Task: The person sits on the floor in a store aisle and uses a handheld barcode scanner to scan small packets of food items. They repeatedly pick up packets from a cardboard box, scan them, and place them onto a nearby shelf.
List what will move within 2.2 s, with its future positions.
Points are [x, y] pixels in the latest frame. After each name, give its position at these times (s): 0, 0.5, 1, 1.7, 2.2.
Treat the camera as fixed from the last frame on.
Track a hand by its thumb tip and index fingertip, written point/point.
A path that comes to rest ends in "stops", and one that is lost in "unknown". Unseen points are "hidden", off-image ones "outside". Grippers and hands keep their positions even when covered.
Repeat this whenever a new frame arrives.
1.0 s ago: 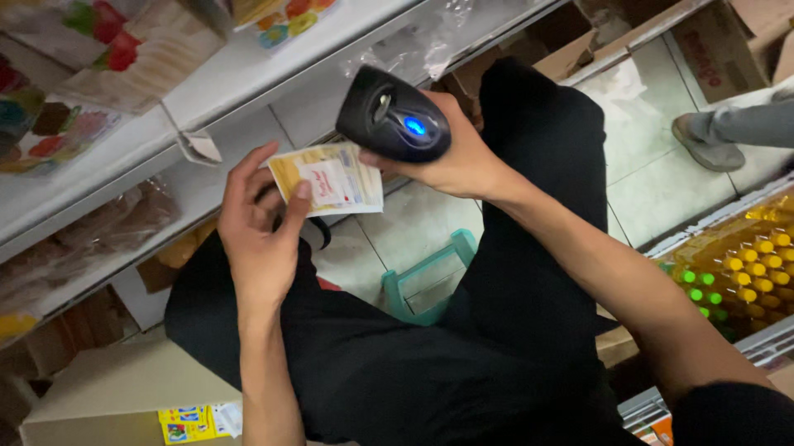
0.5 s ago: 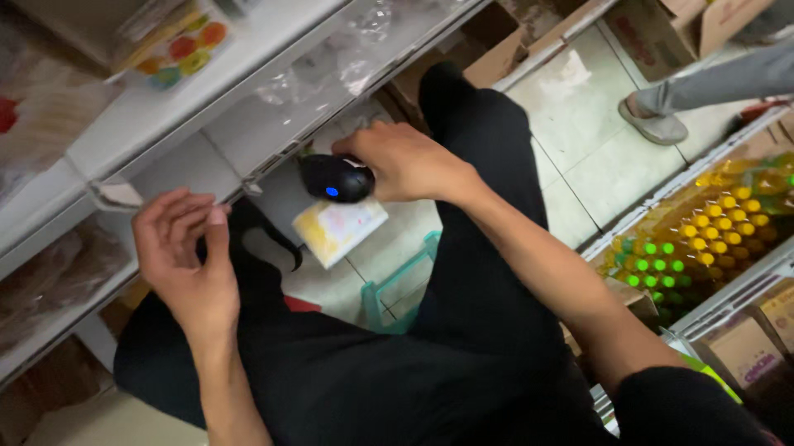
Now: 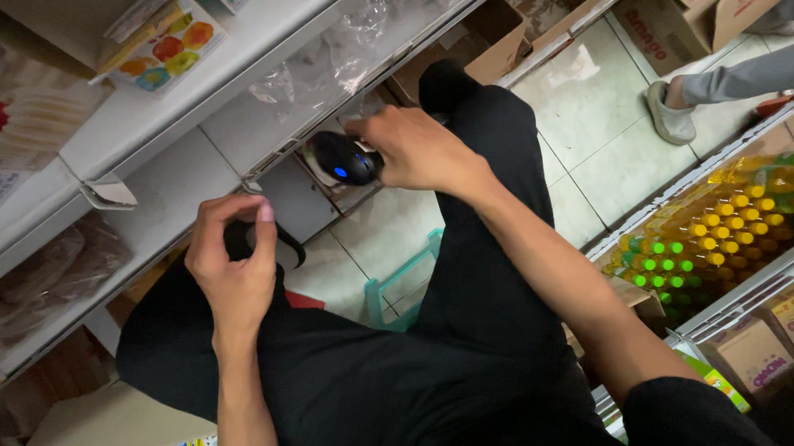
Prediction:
black handheld barcode scanner: [341, 160] [325, 146] [313, 160] [301, 187] [298, 191]
left hand: [266, 209]/[253, 200] [277, 219]/[274, 209] [283, 218]/[276, 209] [295, 221]/[281, 198] [301, 221]/[261, 178]
right hand: [373, 166]/[345, 132] [339, 178]/[320, 138] [321, 188]/[295, 143] [310, 219]/[280, 180] [316, 225]/[268, 168]

